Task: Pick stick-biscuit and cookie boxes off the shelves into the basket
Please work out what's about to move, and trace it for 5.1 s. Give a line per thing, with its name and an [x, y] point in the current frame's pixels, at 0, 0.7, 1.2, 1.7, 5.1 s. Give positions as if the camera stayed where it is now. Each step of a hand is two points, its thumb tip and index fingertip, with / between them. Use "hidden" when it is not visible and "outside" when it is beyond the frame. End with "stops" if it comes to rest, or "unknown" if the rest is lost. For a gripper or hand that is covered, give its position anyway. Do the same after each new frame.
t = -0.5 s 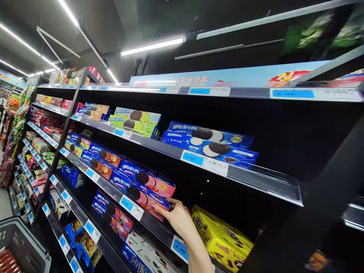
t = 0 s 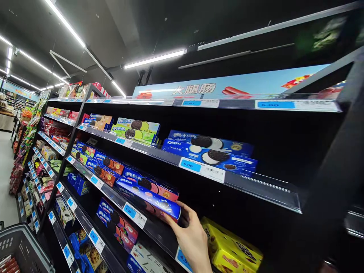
blue and pink strawberry Oreo box: [149, 199] outside outside outside outside
right hand: [165, 210]/[176, 202] [107, 259]/[105, 251] outside/[98, 263] outside outside

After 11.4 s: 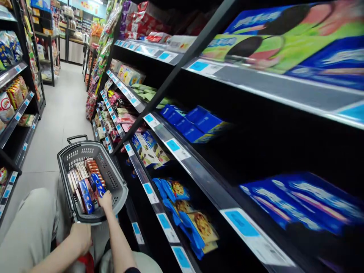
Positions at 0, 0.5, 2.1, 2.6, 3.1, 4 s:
left hand: [91, 241]/[90, 225] [89, 233]/[90, 221] unknown

